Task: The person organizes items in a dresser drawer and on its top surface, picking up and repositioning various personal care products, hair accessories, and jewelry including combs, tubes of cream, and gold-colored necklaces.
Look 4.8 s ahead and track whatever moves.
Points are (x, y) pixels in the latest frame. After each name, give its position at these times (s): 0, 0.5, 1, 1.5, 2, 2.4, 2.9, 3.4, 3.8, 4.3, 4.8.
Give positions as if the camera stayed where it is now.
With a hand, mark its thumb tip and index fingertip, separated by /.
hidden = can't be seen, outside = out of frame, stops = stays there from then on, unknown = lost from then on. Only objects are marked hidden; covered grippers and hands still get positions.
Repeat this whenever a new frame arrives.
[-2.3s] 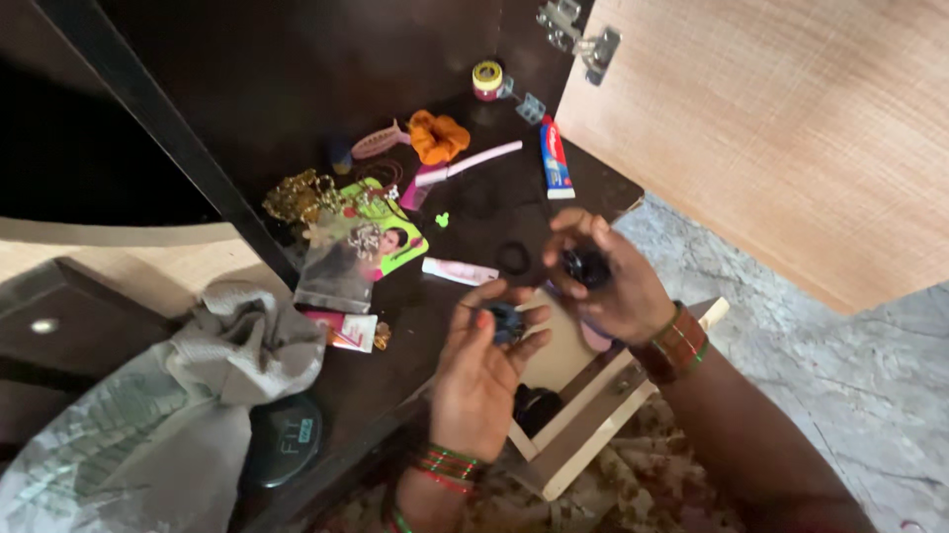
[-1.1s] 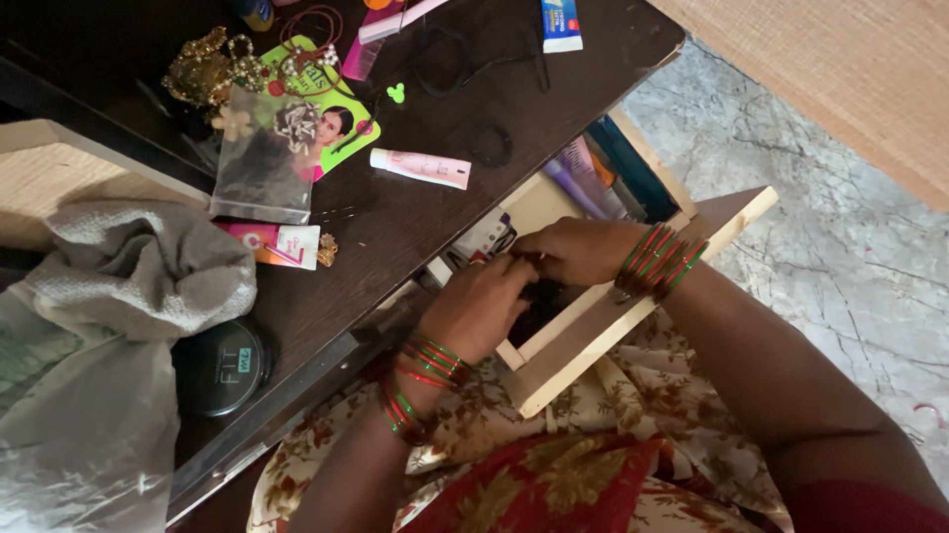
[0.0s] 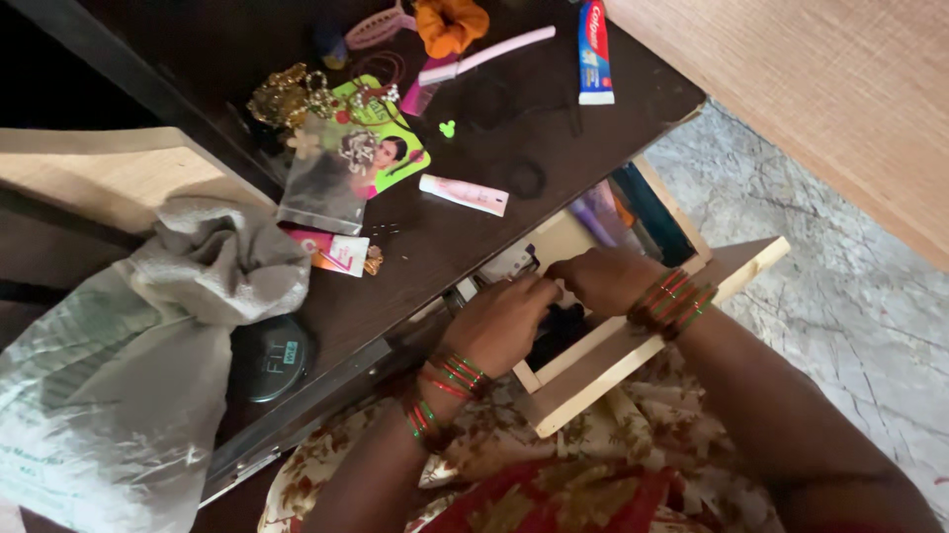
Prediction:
gold chain necklace bunch: (286, 98) (286, 98) (286, 98) (286, 98) (276, 56) (266, 15) outside outside (414, 251) (379, 243) (349, 234)
left hand: (537, 311)/(550, 295) (560, 312)/(563, 294) (524, 275)/(532, 263) (476, 227)/(480, 213) (456, 209)/(447, 192) (439, 194)/(438, 180) (419, 200)/(412, 174) (341, 209)/(399, 169) (362, 217)/(421, 185) (338, 203)/(372, 184) (306, 200)/(339, 173)
right hand: (576, 293)/(552, 283) (568, 295)/(557, 277) (555, 272)/(555, 265) (392, 133)/(374, 111) (327, 85)/(323, 80) (304, 89)/(295, 73) outside (283, 6)/outside (417, 283)/(361, 230) (301, 118)/(277, 76) (330, 85)/(332, 77)

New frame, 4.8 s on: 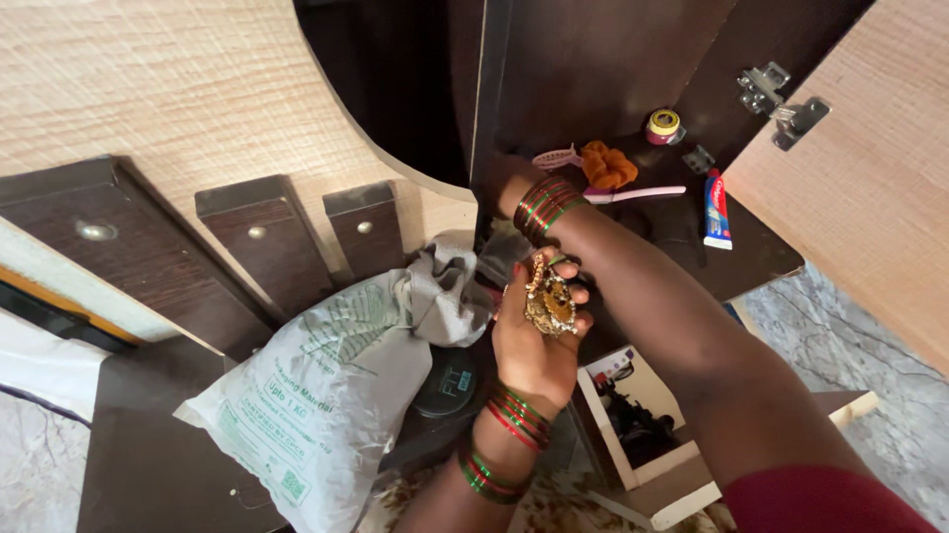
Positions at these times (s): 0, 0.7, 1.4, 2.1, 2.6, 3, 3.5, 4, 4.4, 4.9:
gold chain necklace bunch: (550, 299) (551, 301) (563, 309) (556, 313) (551, 312) (559, 315) (548, 313) (566, 325) (608, 363) (586, 343)
black bead necklace: hidden hidden (554, 158) (569, 303) (565, 304) (573, 307) (561, 301) (582, 313) (619, 363) (597, 341)
round gold pendant ornament: (495, 196) (495, 196) (495, 196) (495, 196) hidden hidden hidden (578, 231) (628, 330) (604, 314)
left hand: (517, 269)/(547, 255) (521, 271)/(551, 258) (532, 275)/(567, 260) (532, 275)/(559, 264) (529, 275)/(554, 262) (537, 275)/(565, 264) (522, 274)/(552, 261) (542, 281)/(573, 266) (589, 310)/(622, 299) (574, 292)/(597, 276)
right hand: (490, 196)/(491, 191) (490, 198)/(493, 196) (563, 148)/(549, 136) (505, 196)/(505, 189) (479, 192)/(480, 187) (512, 166)/(499, 159) (506, 192)/(502, 188) (589, 217)/(585, 204) (618, 285)/(602, 263) (554, 210)/(548, 195)

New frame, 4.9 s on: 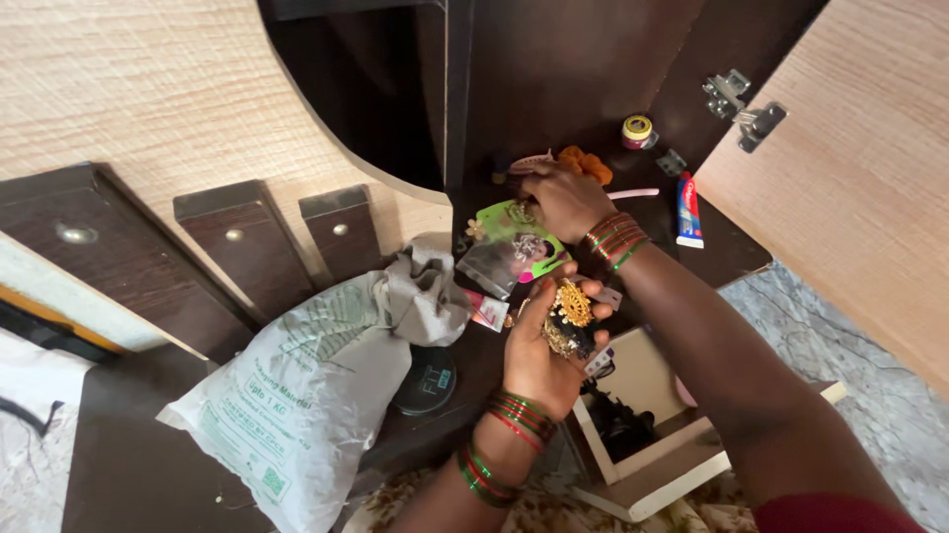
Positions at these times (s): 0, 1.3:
round gold pendant ornament: (572, 303) (588, 320)
beaded necklace with maroon cord: (526, 207) (583, 301)
right hand: (532, 211)/(525, 197) (573, 251)/(561, 236)

